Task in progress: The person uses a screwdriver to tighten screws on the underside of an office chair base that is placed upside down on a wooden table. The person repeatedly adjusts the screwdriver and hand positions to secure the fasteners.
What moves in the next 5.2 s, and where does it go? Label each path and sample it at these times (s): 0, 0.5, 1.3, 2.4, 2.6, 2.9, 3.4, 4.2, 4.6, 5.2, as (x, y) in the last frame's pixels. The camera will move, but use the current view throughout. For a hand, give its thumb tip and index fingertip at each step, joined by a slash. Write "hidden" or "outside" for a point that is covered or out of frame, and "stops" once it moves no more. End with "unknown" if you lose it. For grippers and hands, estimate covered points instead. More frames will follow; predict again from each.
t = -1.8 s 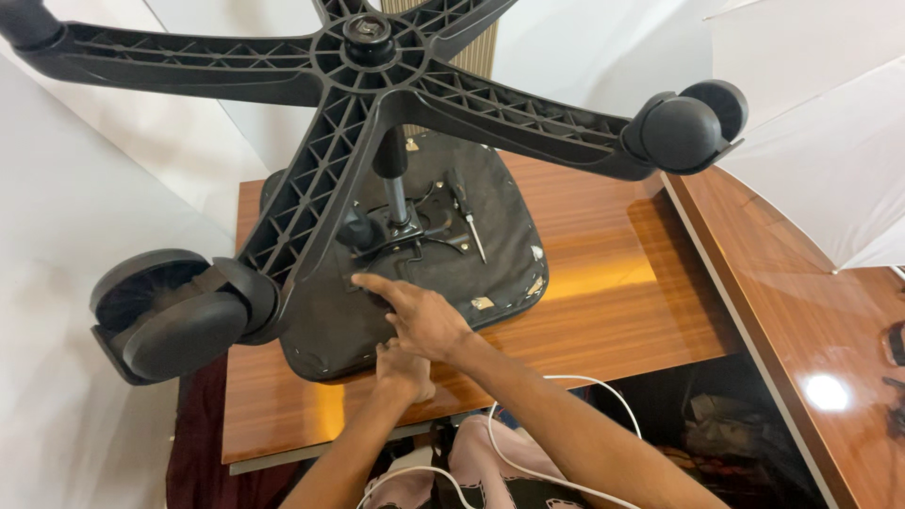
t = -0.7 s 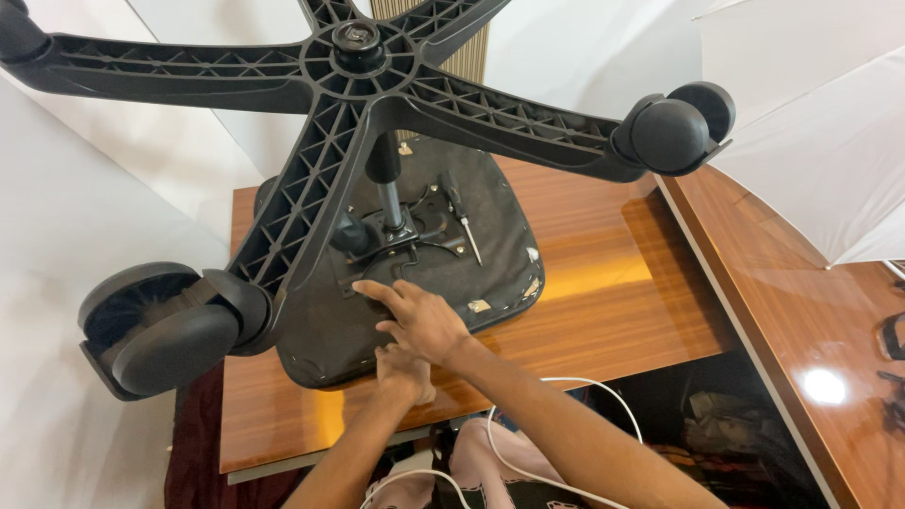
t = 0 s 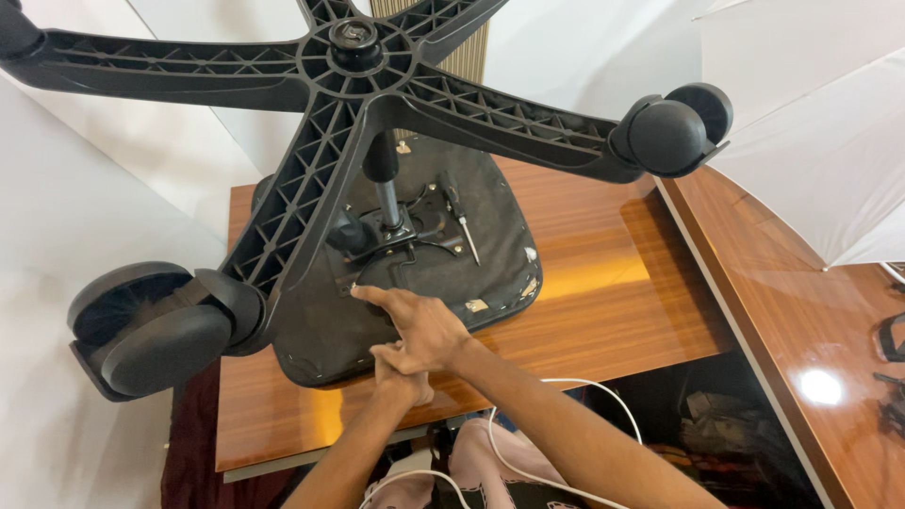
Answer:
right hand: (380, 353)/(360, 288) (365, 362)/(357, 295) (393, 314)/(390, 262) (387, 316)/(367, 264) (383, 316)/(370, 267) (384, 319)/(364, 272) (380, 329)/(349, 286) (384, 318)/(362, 268) (392, 315)/(373, 262) (387, 323)/(365, 273)

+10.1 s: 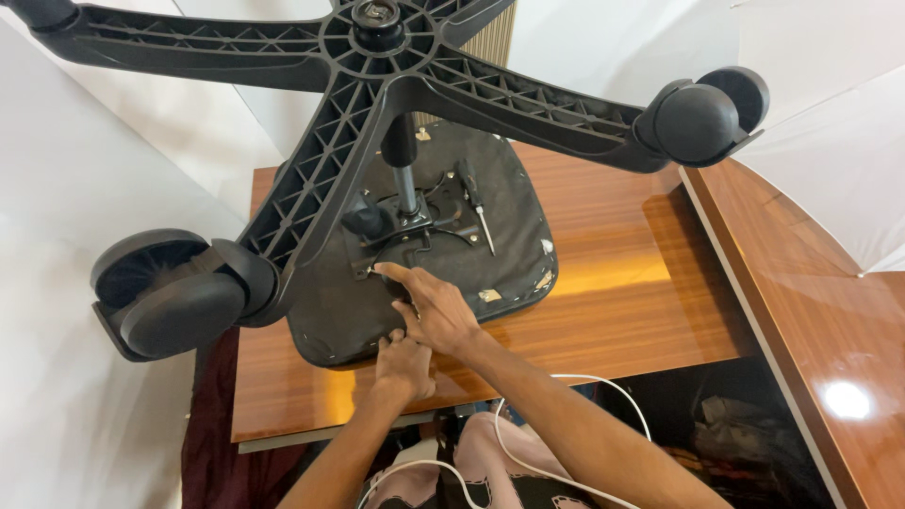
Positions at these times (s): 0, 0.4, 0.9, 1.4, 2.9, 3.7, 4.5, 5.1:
left hand: (429, 386)/(421, 345) (432, 388)/(425, 341) (433, 378)/(427, 340) (417, 322)/(405, 320) (426, 329)/(414, 320) (415, 330)/(396, 314) (417, 330)/(403, 310) (416, 325)/(404, 305)
right hand: (398, 306)/(381, 263) (396, 306)/(378, 263) (406, 310)/(385, 254) (401, 295)/(390, 249) (387, 304)/(411, 302) (411, 321)/(418, 315) (398, 317)/(410, 304) (393, 297)/(410, 299)

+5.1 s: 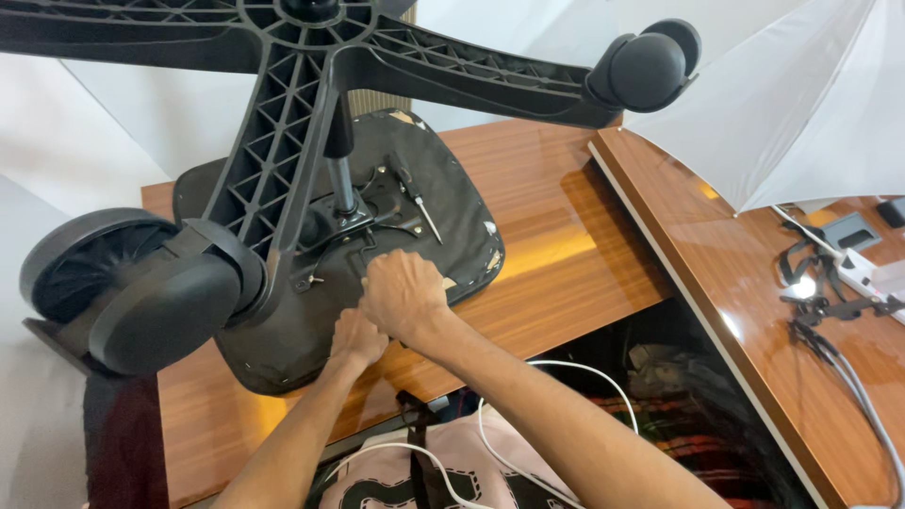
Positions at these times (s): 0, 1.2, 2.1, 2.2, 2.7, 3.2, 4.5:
left hand: (388, 319)/(371, 302) (393, 328)/(372, 315) (383, 326)/(366, 317) (380, 335)/(366, 322) (387, 336)/(365, 321) (390, 339)/(371, 331) (372, 337)/(362, 328)
right hand: (367, 288)/(385, 288) (367, 328)/(381, 304) (374, 312)/(390, 304) (376, 318)/(381, 304) (360, 316)/(386, 310) (371, 329)/(379, 306) (357, 327)/(383, 306)

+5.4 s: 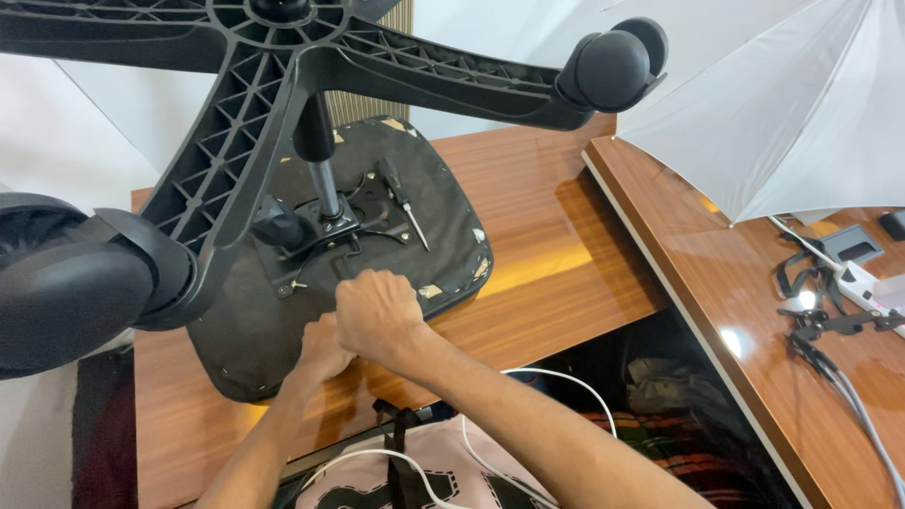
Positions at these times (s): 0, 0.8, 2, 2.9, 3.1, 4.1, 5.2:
right hand: (347, 319)/(360, 315) (347, 327)/(353, 306) (330, 319)/(361, 314) (343, 327)/(353, 318) (349, 325)/(353, 314) (335, 313)/(368, 297) (365, 317)/(378, 304)

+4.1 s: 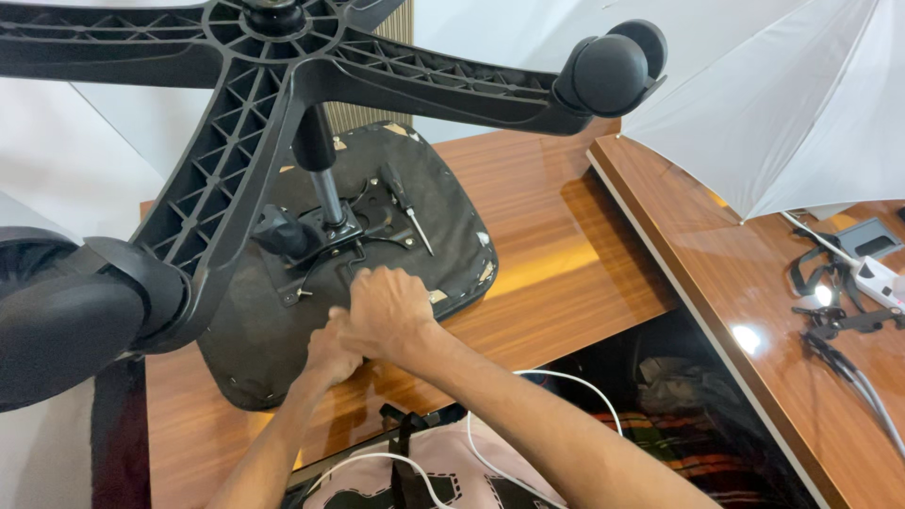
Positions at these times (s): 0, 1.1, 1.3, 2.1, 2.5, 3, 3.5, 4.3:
right hand: (339, 317)/(371, 300) (369, 320)/(382, 307) (366, 327)/(381, 302) (363, 323)/(372, 291) (342, 312)/(371, 307) (356, 330)/(374, 299) (365, 334)/(360, 296) (348, 326)/(354, 311)

